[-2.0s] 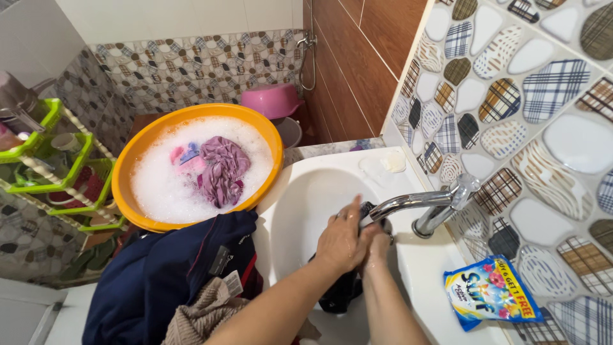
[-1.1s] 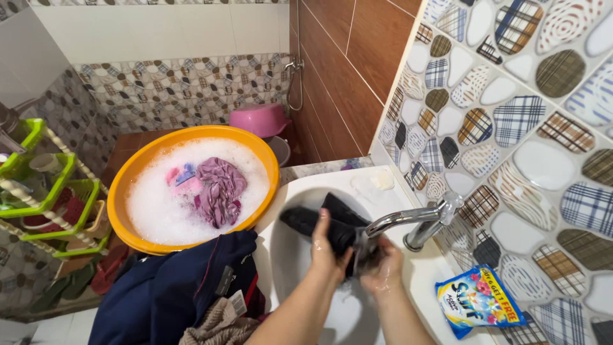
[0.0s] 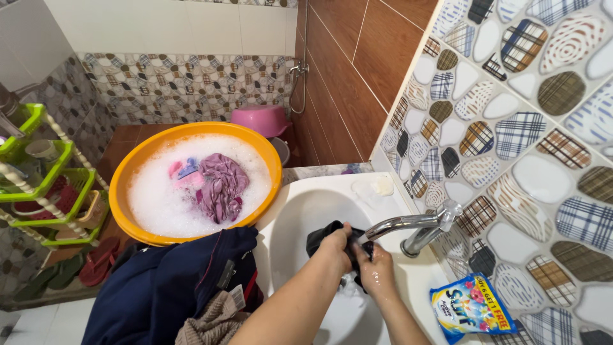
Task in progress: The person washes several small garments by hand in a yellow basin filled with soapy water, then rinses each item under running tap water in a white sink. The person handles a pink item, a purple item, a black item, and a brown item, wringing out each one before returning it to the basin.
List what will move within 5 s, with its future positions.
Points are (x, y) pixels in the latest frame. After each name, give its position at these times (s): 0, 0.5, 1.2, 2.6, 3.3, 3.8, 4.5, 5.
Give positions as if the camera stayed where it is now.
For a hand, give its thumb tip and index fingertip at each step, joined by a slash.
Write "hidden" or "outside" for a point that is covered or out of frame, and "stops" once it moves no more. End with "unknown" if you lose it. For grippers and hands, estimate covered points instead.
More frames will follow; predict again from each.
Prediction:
small black garment: (343, 245) (344, 249) (338, 239) (333, 247) (341, 244) (349, 245) (343, 243) (352, 259)
left hand: (350, 221)/(353, 231) (324, 217)/(324, 233) (340, 233)/(340, 253) (340, 226)/(347, 243) (344, 219)/(353, 245) (364, 245)/(360, 247) (342, 234)/(332, 216) (344, 237)/(331, 225)
right hand: (357, 246)/(356, 245) (371, 273)/(379, 258) (355, 230)/(353, 240) (344, 235)/(353, 245) (361, 240)/(366, 247) (373, 254)/(366, 251) (354, 252)/(340, 260) (369, 240)/(348, 237)

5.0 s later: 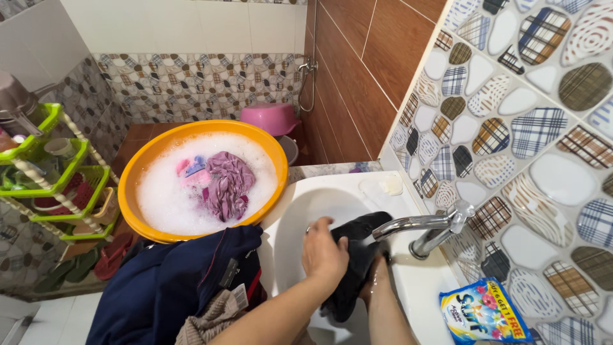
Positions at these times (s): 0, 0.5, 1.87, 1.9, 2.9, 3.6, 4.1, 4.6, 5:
small black garment: (354, 261) (354, 273) (339, 273) (338, 273) (342, 275) (344, 292) (333, 274) (349, 261) (338, 268)
left hand: (346, 238)/(333, 226) (353, 243)/(341, 230) (348, 229)/(334, 242) (348, 229)/(333, 243) (364, 243)/(339, 222) (355, 243)/(349, 247) (327, 222)/(322, 215) (367, 296)/(322, 226) (350, 279)/(337, 264)
right hand: (372, 241)/(350, 239) (379, 243)/(356, 237) (353, 240)/(335, 251) (354, 240)/(332, 251) (368, 245)/(350, 240) (358, 239)/(346, 248) (364, 245)/(351, 241) (384, 237)/(354, 230) (371, 240)/(357, 238)

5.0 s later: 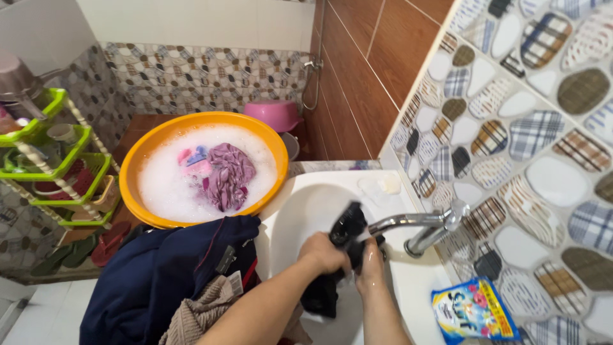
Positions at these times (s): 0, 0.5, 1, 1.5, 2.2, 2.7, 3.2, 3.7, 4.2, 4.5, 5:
small black garment: (337, 261) (336, 219) (338, 222) (343, 223) (343, 217) (329, 228) (343, 247) (330, 248) (336, 216) (348, 211) (354, 206)
left hand: (348, 270)/(336, 256) (344, 221)/(343, 229) (366, 220)/(328, 236) (346, 224)/(333, 223) (373, 231)/(337, 231) (341, 229)/(330, 220) (359, 274)/(308, 236) (343, 257)/(345, 262) (351, 252)/(347, 248) (362, 247)/(353, 240) (358, 247)/(343, 241)
right hand: (371, 234)/(357, 232) (385, 230)/(354, 230) (371, 229)/(367, 239) (373, 243)/(361, 241) (371, 234)/(354, 232) (356, 228)/(334, 230) (355, 232)/(339, 234) (342, 215)/(322, 205) (330, 189)/(332, 178) (333, 180)/(342, 175) (345, 195)/(349, 194)

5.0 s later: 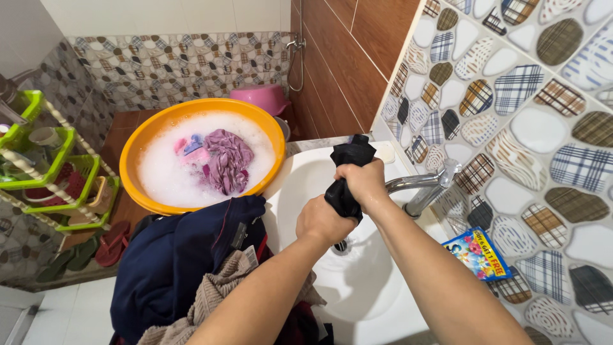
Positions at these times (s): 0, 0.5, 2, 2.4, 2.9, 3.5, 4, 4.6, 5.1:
small black garment: (349, 182) (342, 167) (207, 208) (198, 187) stops
brown ribbed garment: (228, 289) (228, 289) (228, 289) (228, 289) outside (346, 161) (336, 232) (340, 240) (341, 250)
left hand: (356, 220)/(341, 217) (345, 210)/(329, 198) (184, 208)/(182, 205) (193, 195)/(190, 187) (205, 222)/(207, 207) (297, 171)/(282, 146) (361, 252)/(348, 204) (355, 228)/(333, 213) (361, 217)/(363, 200)
right hand: (339, 173)/(343, 171) (331, 155)/(335, 150) (194, 216)/(187, 202) (234, 228)/(237, 223) (240, 339)/(237, 295) (370, 138)/(380, 125) (353, 208)/(348, 209) (357, 205)/(352, 207) (366, 201)/(354, 208)

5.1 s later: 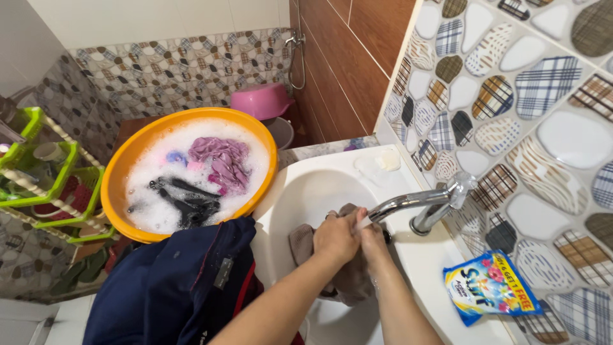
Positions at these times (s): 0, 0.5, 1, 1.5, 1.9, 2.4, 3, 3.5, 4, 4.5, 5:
brown ribbed garment: (337, 264) (321, 240) (338, 252) (336, 264) (332, 261) (328, 268) (328, 268) (328, 253) (333, 246) (330, 269) (330, 266)
left hand: (358, 228)/(360, 209) (328, 173)/(325, 179) (337, 196)/(345, 218) (340, 208)/(336, 207) (352, 224)/(333, 233) (351, 225)/(345, 224) (351, 207)/(343, 217) (336, 227)/(349, 216) (330, 201)/(334, 206) (357, 215)/(348, 220) (364, 240)/(360, 232)
right hand: (364, 209)/(352, 216) (333, 232)/(362, 206) (378, 210)/(370, 199) (367, 213)/(355, 218) (357, 222)/(355, 205) (366, 208)/(357, 217) (355, 209)/(355, 218) (369, 220)/(358, 211) (363, 212)/(339, 217) (364, 215)/(361, 217) (374, 217)/(355, 207)

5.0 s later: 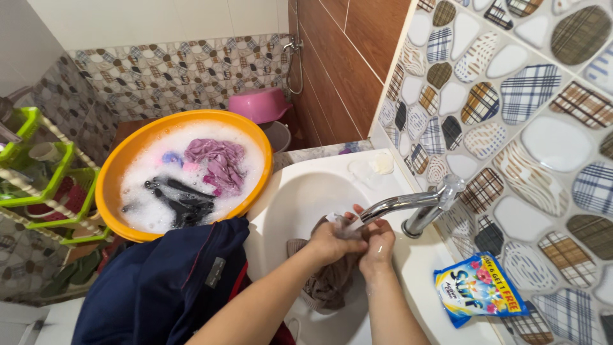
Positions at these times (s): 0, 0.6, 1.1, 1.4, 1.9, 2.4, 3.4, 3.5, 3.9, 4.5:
brown ribbed garment: (329, 268) (324, 248) (331, 268) (339, 257) (333, 267) (340, 243) (336, 235) (335, 236) (336, 248) (327, 227)
left hand: (363, 243)/(359, 235) (311, 179)/(321, 185) (342, 202)/(339, 213) (371, 245)/(346, 206) (354, 216)/(344, 224) (365, 240)/(333, 227) (362, 219)/(340, 238) (360, 217)/(343, 243) (338, 213)/(335, 233) (357, 215)/(335, 215)
right hand: (373, 220)/(355, 210) (364, 212)/(335, 216) (352, 222)/(343, 222) (370, 214)/(353, 212) (355, 215)/(352, 218) (375, 214)/(363, 211) (364, 211)/(349, 214) (363, 213)/(348, 217) (366, 224)/(353, 221) (372, 220)/(351, 222)

